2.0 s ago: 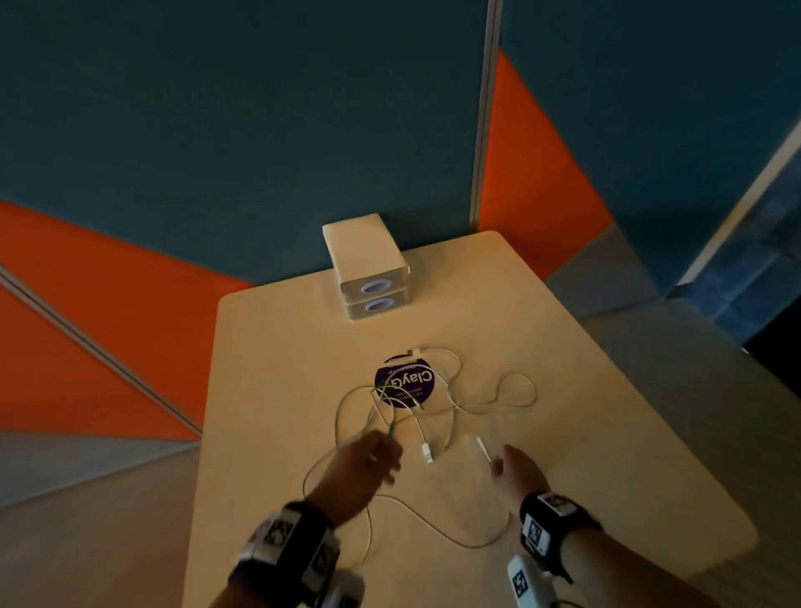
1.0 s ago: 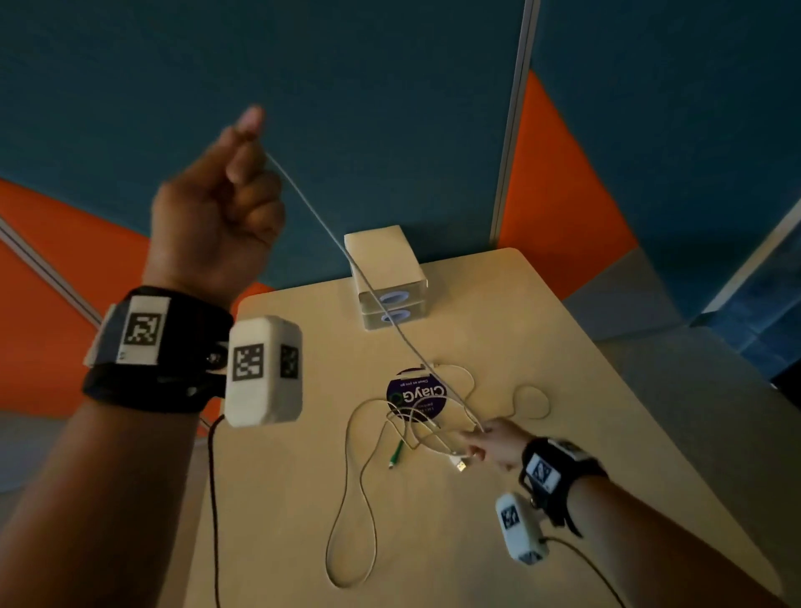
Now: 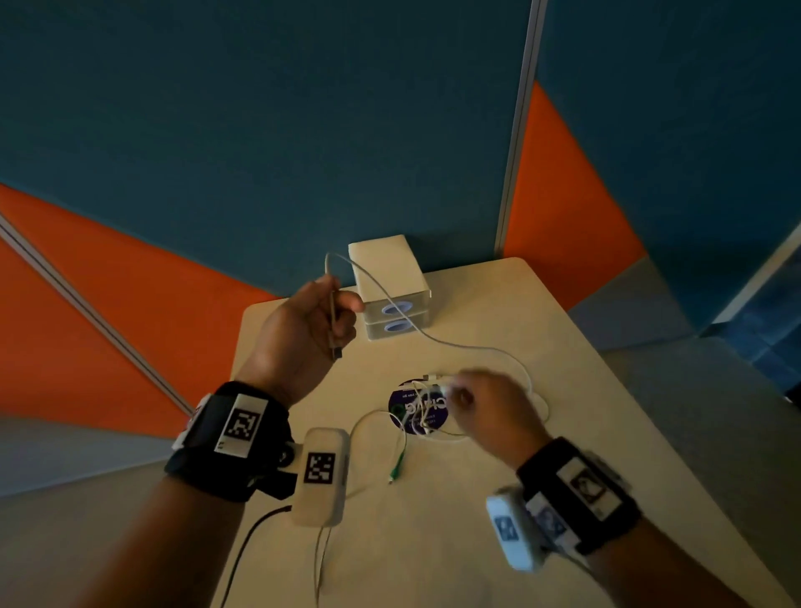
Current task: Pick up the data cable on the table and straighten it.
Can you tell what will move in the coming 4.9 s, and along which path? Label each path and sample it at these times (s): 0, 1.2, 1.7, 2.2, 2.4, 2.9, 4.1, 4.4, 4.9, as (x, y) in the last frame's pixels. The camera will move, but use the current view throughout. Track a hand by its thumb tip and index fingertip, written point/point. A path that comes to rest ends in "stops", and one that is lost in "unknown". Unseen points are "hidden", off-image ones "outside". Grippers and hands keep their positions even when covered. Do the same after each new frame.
bunch of white data cables: (419, 395) (425, 385) (376, 367) (405, 370) (416, 382) (429, 416) (437, 404) (442, 378) (456, 246)
left hand: (329, 281)/(340, 288) (355, 254)/(373, 255) (338, 299)/(352, 300) (358, 310)/(375, 313) (375, 319)/(394, 327) (400, 330)/(420, 344) (397, 324)/(410, 327) (324, 280)/(330, 282) (353, 322)/(365, 329)
right hand: (445, 391)/(455, 405) (427, 479)/(440, 502) (461, 378)/(474, 371) (492, 271)/(482, 270) (450, 273)/(427, 284) (398, 299)/(386, 300) (428, 335)/(418, 331) (531, 462)/(533, 466) (549, 216)/(550, 226)

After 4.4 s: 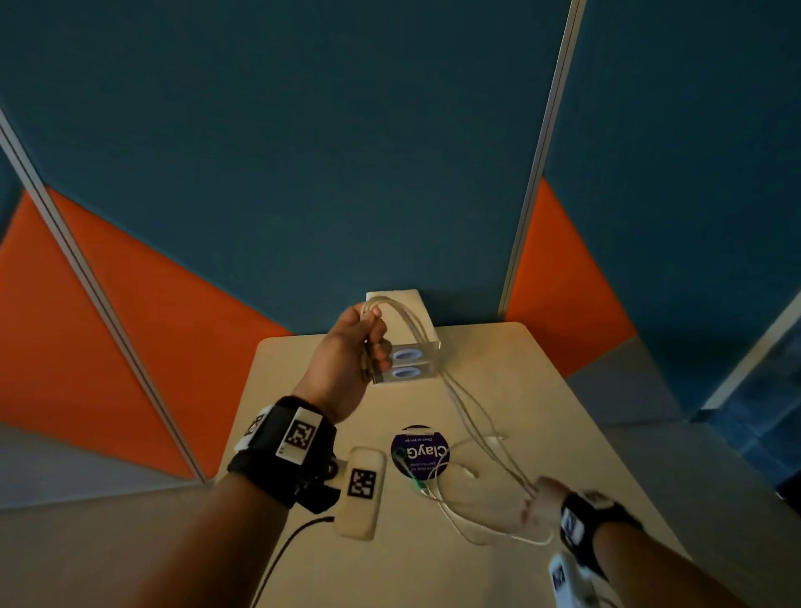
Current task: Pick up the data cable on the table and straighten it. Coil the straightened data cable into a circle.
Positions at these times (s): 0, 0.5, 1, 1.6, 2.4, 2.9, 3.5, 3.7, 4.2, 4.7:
bunch of white data cables: (457, 414) (479, 300) (411, 425) (425, 432) (442, 409) (431, 367) (415, 372) (396, 350) (415, 390) (416, 396)
left hand: (371, 315)/(377, 316) (387, 354)/(397, 361) (387, 357)/(392, 368) (417, 376)/(421, 387) (394, 364)/(424, 385) (403, 284)/(412, 304) (432, 324)/(435, 353) (382, 280)/(390, 305) (375, 323)/(370, 361) (392, 349)/(408, 384)
right hand: (528, 515)/(530, 518) (555, 285)/(555, 293) (468, 391)/(466, 384) (408, 384)/(396, 342) (423, 361)/(425, 373) (400, 368)/(400, 371) (393, 361)/(389, 372) (400, 413)/(391, 416) (456, 360)/(438, 374) (436, 315)/(416, 311)

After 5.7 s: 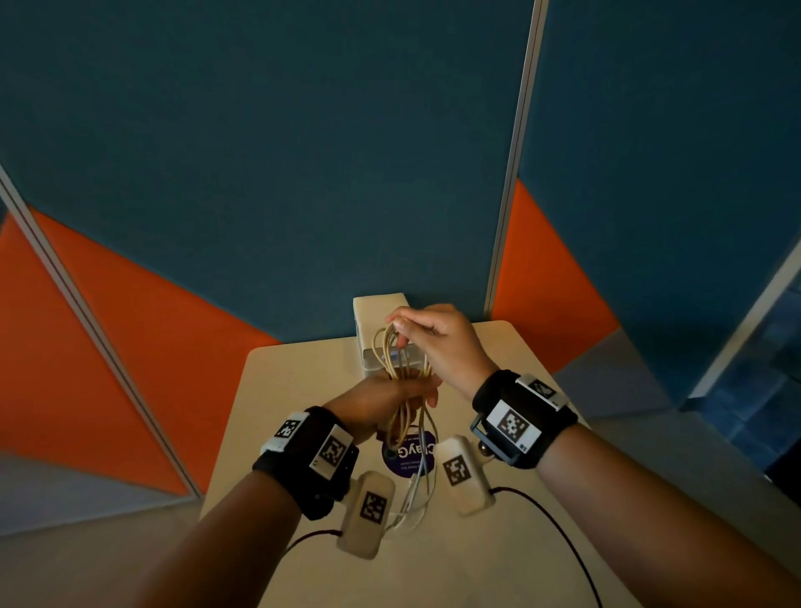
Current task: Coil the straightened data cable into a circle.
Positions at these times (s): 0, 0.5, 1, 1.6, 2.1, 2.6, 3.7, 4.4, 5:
bunch of white data cables: (407, 401) (403, 389) (368, 360) (398, 387) (416, 401) (417, 399) (407, 398) (387, 367) (399, 370)
left hand: (438, 379)/(433, 399) (426, 347)/(425, 382) (376, 306)/(380, 317) (409, 356)/(418, 401) (440, 391)/(422, 421) (445, 385)/(419, 428) (432, 382)/(435, 403) (407, 341)/(422, 348) (424, 344)/(439, 361)
right hand: (399, 317)/(384, 318) (412, 322)/(393, 339) (416, 427)/(418, 456) (390, 358)/(404, 351) (411, 350)/(420, 341) (417, 330)/(417, 338) (402, 314)/(384, 351) (420, 435)/(409, 420) (442, 388)/(411, 385)

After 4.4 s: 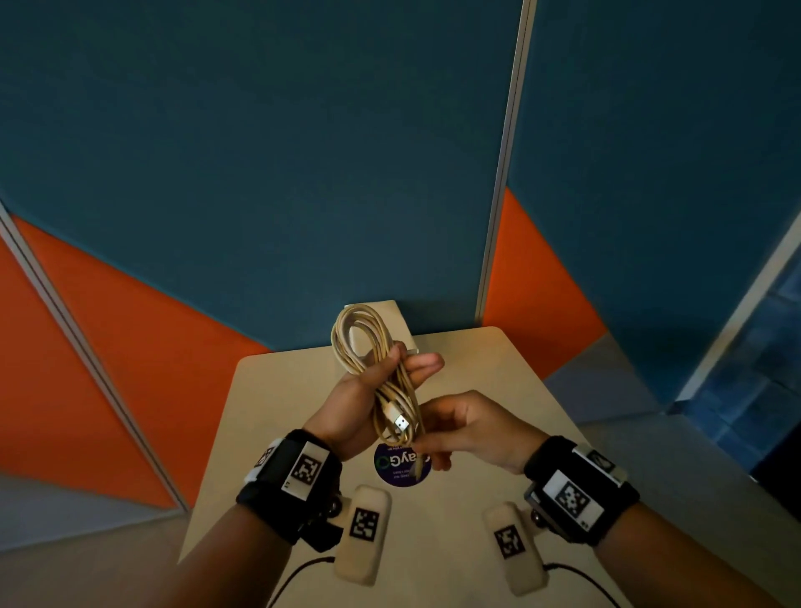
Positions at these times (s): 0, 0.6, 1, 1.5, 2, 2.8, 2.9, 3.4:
bunch of white data cables: (379, 376) (392, 379) (410, 388) (404, 392) (400, 384) (398, 382) stops
left hand: (399, 349)/(414, 356) (417, 352)/(431, 370) (438, 377)/(448, 375) (429, 386)/(425, 362) (421, 364)/(418, 344) (384, 307)/(392, 329) (385, 307)/(393, 328) (382, 309)/(390, 334)
right hand: (413, 444)/(402, 429) (434, 396)/(403, 393) (402, 436)/(403, 419) (400, 435)/(401, 409) (385, 429)/(380, 397) (381, 406)/(399, 377) (383, 399)/(401, 374) (385, 385)/(387, 406)

